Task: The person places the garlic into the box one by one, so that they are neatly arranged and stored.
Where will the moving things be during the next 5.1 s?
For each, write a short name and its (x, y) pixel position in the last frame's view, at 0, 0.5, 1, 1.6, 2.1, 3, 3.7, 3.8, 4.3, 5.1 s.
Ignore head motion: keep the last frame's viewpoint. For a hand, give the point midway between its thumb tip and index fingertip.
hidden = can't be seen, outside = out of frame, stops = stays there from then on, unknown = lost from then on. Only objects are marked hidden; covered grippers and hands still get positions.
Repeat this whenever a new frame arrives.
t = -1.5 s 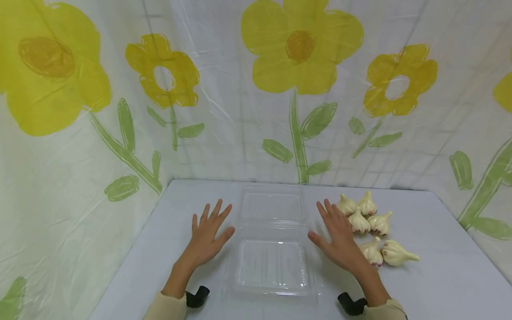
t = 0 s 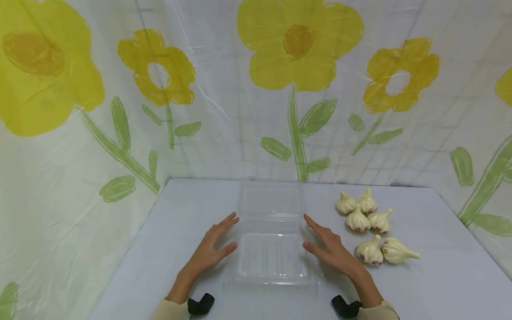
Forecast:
white garlic bulb: (370, 252) (370, 252) (370, 252) (370, 252) (370, 252) (365, 252) (362, 241) (361, 238) (350, 231) (330, 229)
right hand: (302, 230) (303, 228) (316, 221) (351, 220) (365, 231) (363, 255) (358, 238) (357, 234) (346, 230) (325, 225)

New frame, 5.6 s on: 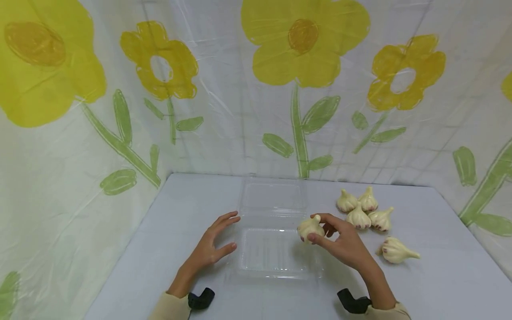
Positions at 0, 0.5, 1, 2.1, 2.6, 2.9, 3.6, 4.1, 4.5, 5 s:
white garlic bulb: (310, 230) (289, 236) (268, 234) (252, 237) stops
right hand: (307, 228) (283, 234) (261, 232) (248, 237) (251, 236) (251, 234) (262, 231) (276, 230) (298, 223) (324, 220)

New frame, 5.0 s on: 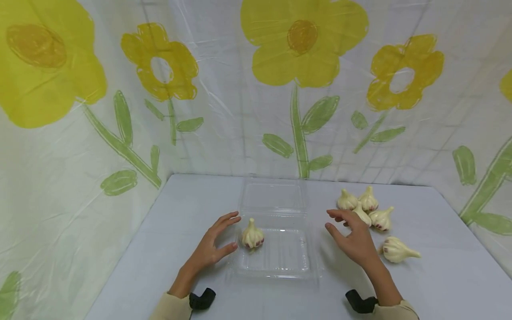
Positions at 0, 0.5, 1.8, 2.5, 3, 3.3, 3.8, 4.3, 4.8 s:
white garlic bulb: (396, 250) (396, 250) (396, 250) (397, 252) (393, 250) (392, 249) (390, 249) (379, 244) (361, 240)
right hand: (324, 219) (341, 221) (409, 232) (403, 248) (390, 249) (387, 246) (383, 247) (373, 241) (356, 238)

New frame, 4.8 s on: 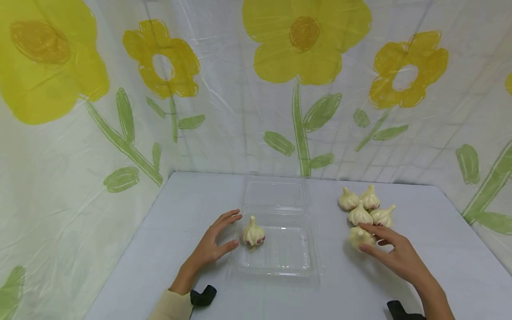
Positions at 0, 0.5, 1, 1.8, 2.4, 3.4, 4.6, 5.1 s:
white garlic bulb: (362, 238) (348, 234) (330, 229) (299, 230) (278, 240) (256, 254) (253, 254) (250, 255)
right hand: (357, 236) (343, 231) (326, 226) (296, 229) (274, 239) (250, 253) stops

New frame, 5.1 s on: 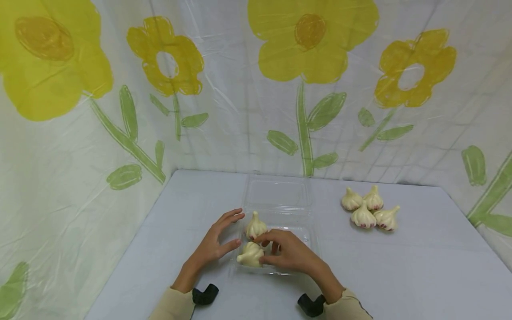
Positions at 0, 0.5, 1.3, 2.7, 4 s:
right hand: (253, 252) (269, 243) (307, 222) (362, 215) (354, 219)

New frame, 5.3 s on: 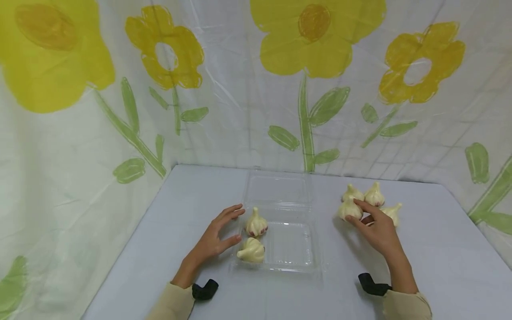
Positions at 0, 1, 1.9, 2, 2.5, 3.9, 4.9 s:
white garlic bulb: (350, 210) (324, 209) (301, 217) (300, 218) (292, 221) (279, 226) (279, 225)
right hand: (348, 209) (323, 209) (298, 217) (297, 218) (288, 220) (275, 225) (280, 220)

